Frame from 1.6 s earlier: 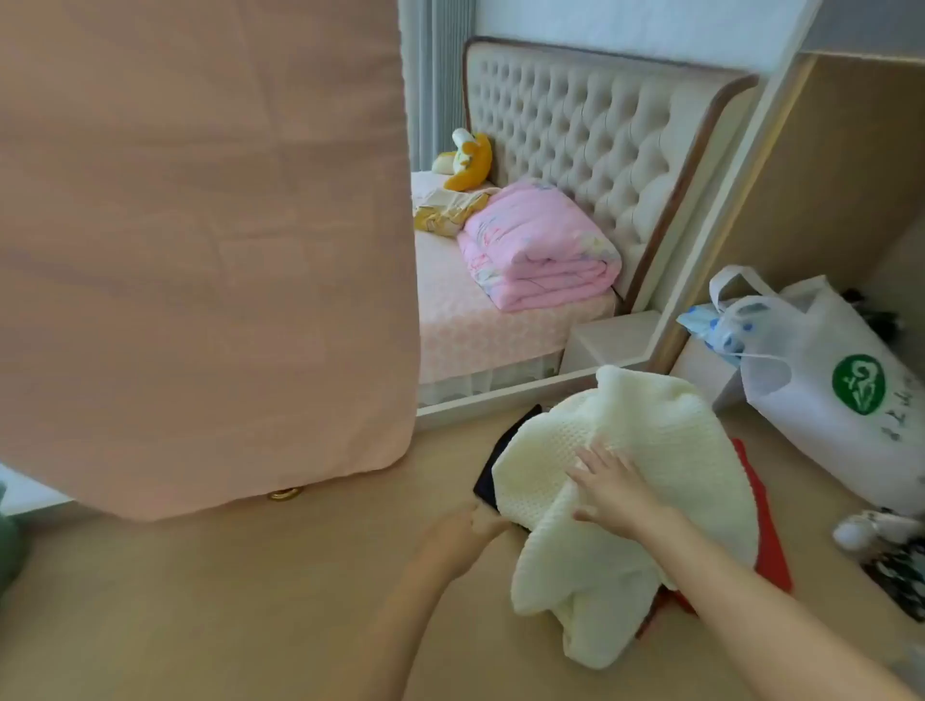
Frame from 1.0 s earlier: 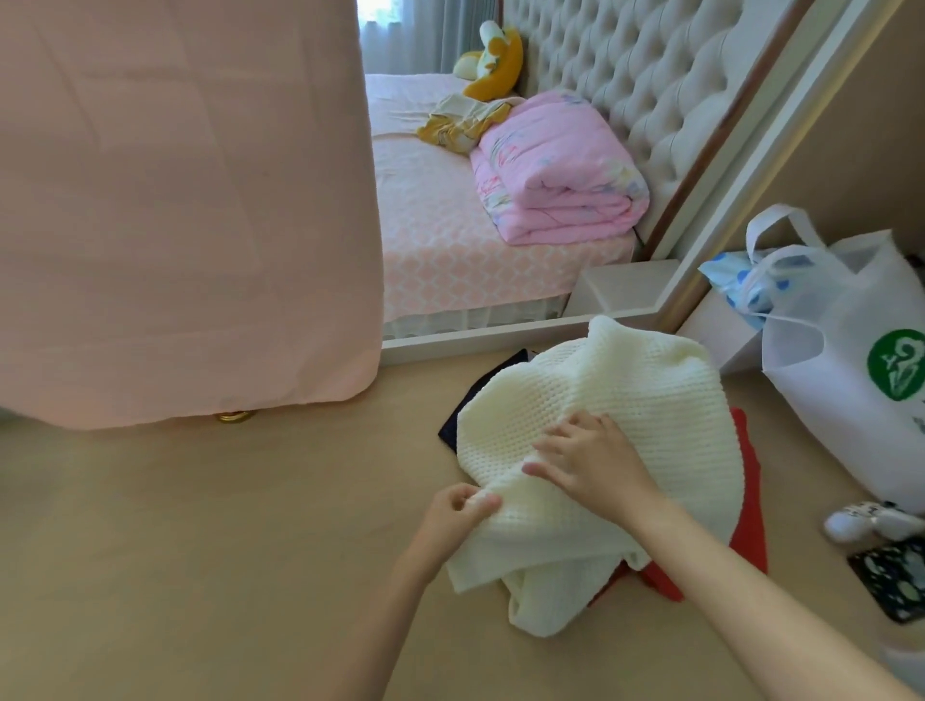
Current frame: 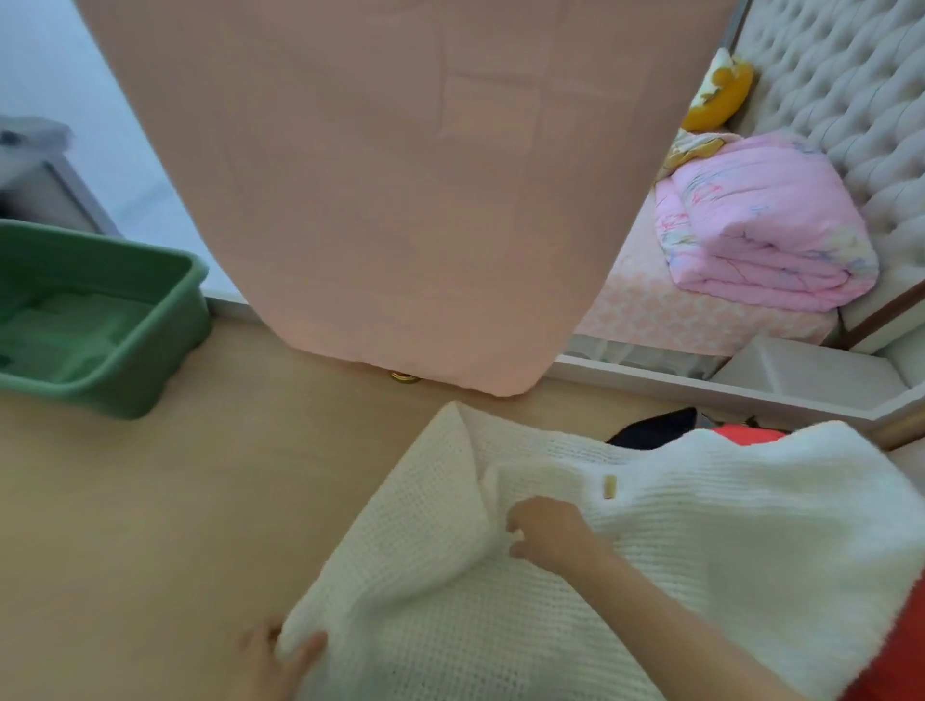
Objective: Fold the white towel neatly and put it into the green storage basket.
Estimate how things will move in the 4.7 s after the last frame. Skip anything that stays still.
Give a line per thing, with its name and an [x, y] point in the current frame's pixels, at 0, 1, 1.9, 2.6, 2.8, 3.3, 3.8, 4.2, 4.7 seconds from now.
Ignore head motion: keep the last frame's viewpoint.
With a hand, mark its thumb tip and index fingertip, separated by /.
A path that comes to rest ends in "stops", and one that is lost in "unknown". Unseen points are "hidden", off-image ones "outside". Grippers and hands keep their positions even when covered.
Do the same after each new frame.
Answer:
white knitted towel: [607, 564] [571, 559] [536, 545] [521, 544] [452, 526] [80, 564] [55, 552] outside outside
left hand: [342, 635]/[302, 634] [309, 552]/[314, 572] outside/[472, 689] [285, 591]/[286, 580] [81, 610]/[90, 612] outside outside outside outside
right hand: [507, 531]/[508, 517] [459, 525]/[469, 525] [560, 505]/[553, 484] [428, 431]/[429, 438] [285, 450]/[285, 454] outside outside outside outside

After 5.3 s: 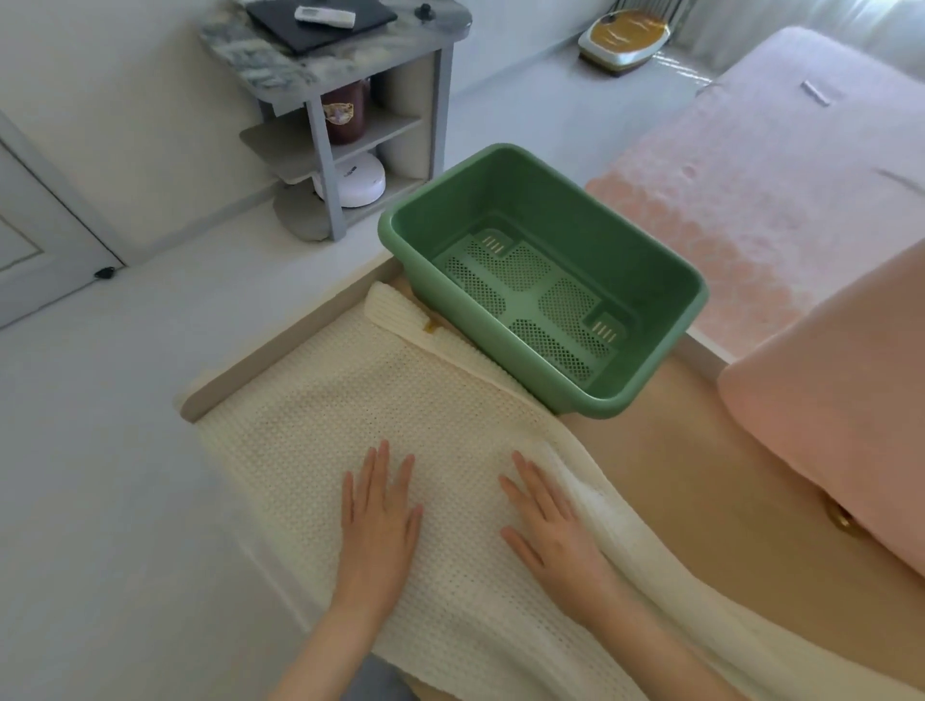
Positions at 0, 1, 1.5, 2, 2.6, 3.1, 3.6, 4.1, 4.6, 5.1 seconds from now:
white knitted towel: [491, 549] [677, 681] [690, 685] outside outside outside outside outside outside outside
left hand: [416, 498]/[407, 455] [595, 643]/[610, 626] outside outside outside/[644, 652] outside outside outside outside outside
right hand: [503, 523]/[502, 478] outside outside outside [854, 583]/[854, 581] outside outside outside outside outside

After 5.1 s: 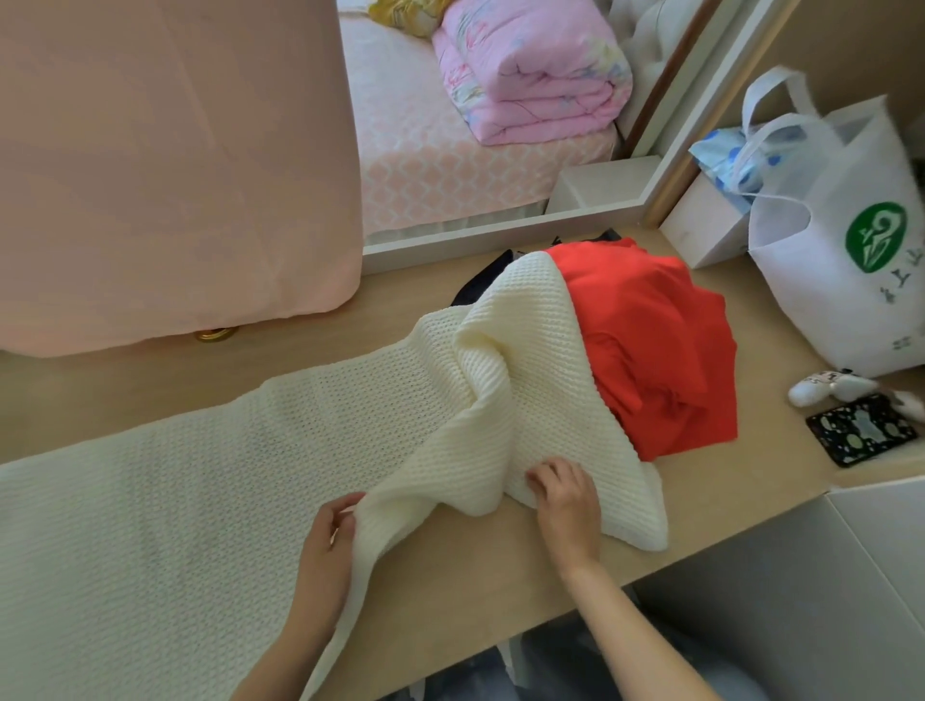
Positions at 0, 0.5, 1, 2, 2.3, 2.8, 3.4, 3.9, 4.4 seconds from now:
white knitted towel: [282, 506] [278, 515] [339, 508] [405, 485] [413, 474] [412, 473] [573, 423] [502, 436] [485, 449]
left hand: [350, 512]/[366, 494] [374, 537]/[395, 525] [463, 638]/[467, 568] [531, 390]/[506, 336] [528, 353]/[470, 317] [510, 367]/[467, 316] [664, 221]/[661, 190] [549, 413]/[528, 370] [530, 441]/[504, 410]
right hand: [530, 493]/[526, 475] [670, 472]/[658, 449] [565, 529]/[572, 483] [641, 408]/[648, 400] [559, 509]/[552, 492] [582, 500]/[590, 490] [871, 386]/[897, 389] [638, 488]/[673, 456] [659, 519]/[680, 493]

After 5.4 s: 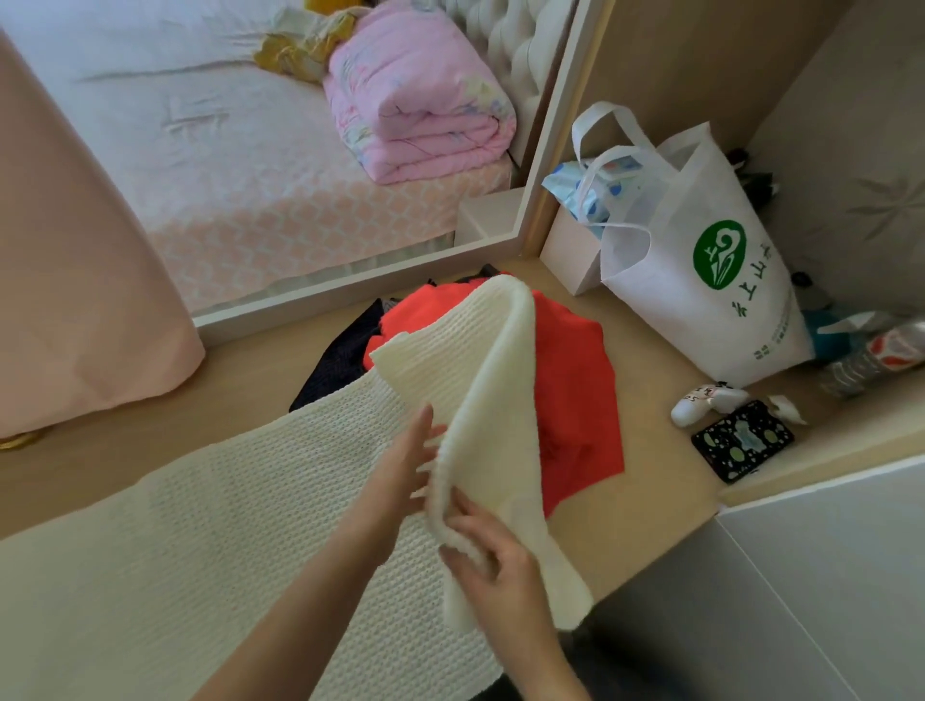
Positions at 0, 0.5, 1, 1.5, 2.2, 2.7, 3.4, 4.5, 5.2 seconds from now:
white knitted towel: [318, 535] [138, 668] outside outside outside outside outside outside outside
left hand: [437, 406]/[463, 421] [283, 565]/[264, 541] [276, 695]/[221, 645] [223, 700]/[217, 658] outside unknown
right hand: [437, 549]/[432, 520] [385, 507]/[424, 456] [363, 544]/[291, 513] [294, 487]/[268, 491] outside unknown

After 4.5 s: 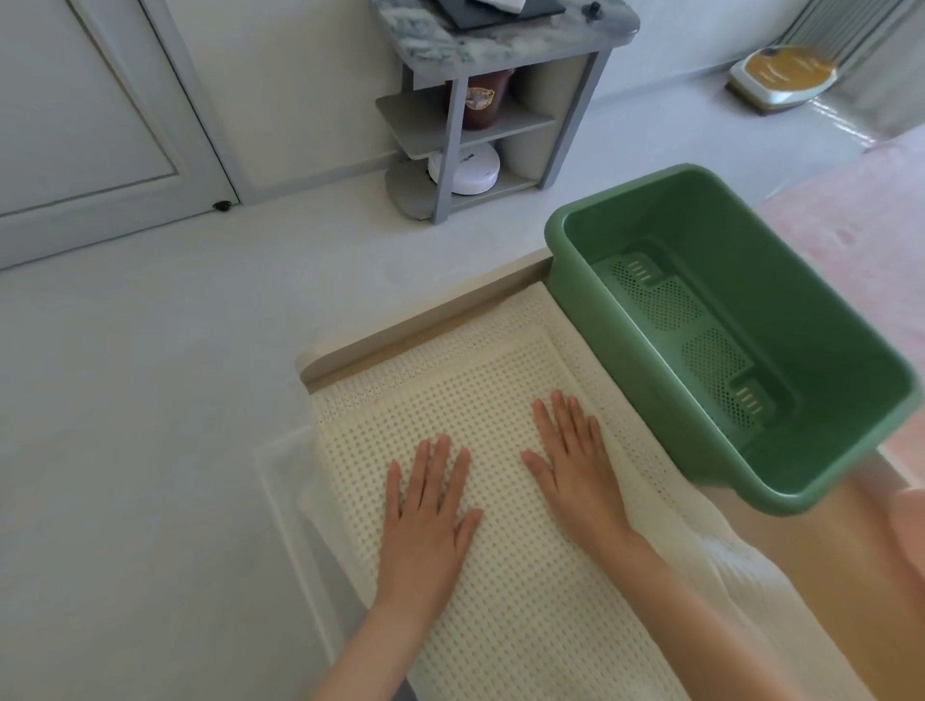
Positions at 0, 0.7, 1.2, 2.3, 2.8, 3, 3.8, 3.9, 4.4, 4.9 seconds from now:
white knitted towel: [556, 535] [547, 553] [517, 516] [534, 512] [610, 615] outside outside outside outside outside
left hand: [473, 507]/[457, 456] [363, 473]/[334, 459] [342, 426]/[320, 442] [449, 438]/[431, 393] [536, 586]/[511, 525] [611, 685]/[572, 607] outside/[613, 670] outside/[615, 674] [599, 635]/[586, 632] [636, 657]/[599, 638]
right hand: [528, 451]/[542, 400] [536, 396]/[544, 397] [564, 321]/[567, 326] [472, 423]/[492, 372] [567, 567]/[579, 507] [640, 657]/[653, 588] [813, 691]/[832, 656] [830, 678]/[841, 667] [809, 598]/[810, 600] [786, 584]/[799, 584]

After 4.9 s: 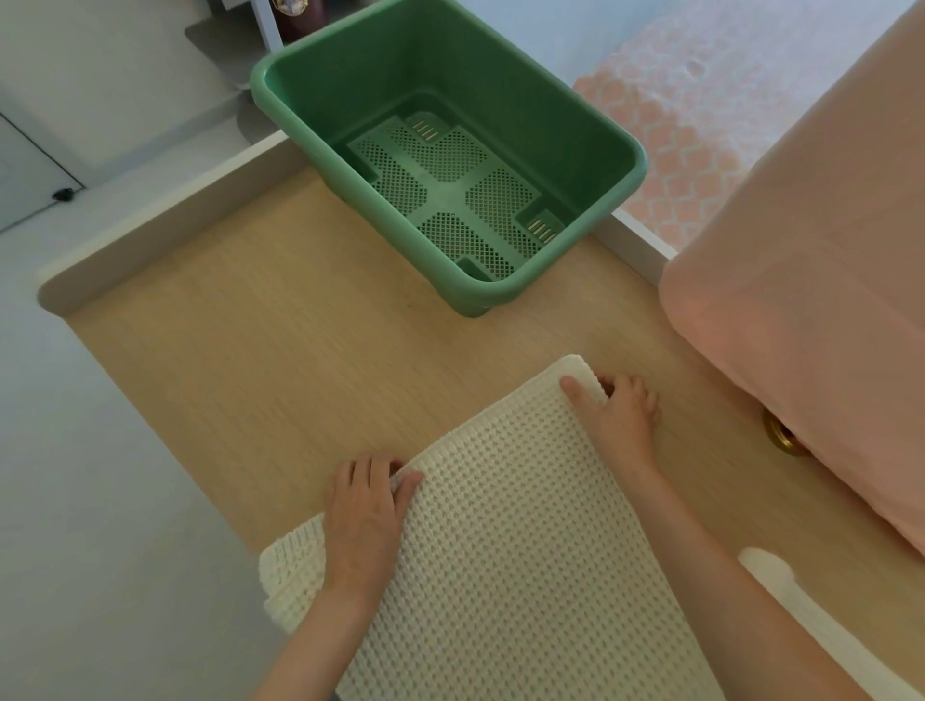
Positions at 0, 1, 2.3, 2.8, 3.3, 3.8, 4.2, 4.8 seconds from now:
white knitted towel: [528, 571] [507, 561] [648, 668] [672, 686] [670, 688] [658, 666] [653, 662] [679, 675]
left hand: [417, 471]/[401, 469] [369, 441]/[360, 417] [606, 486]/[602, 435] [622, 500]/[611, 444] [653, 507]/[649, 472] [661, 454]/[647, 448] [664, 463]/[636, 457] [689, 510]/[690, 491]
right hand: [568, 380]/[590, 380] [520, 356]/[540, 332] [876, 648]/[873, 643] [845, 694]/[846, 692] [796, 643]/[808, 622] [805, 577]/[806, 583] [743, 572]/[745, 559] [799, 568]/[786, 553]

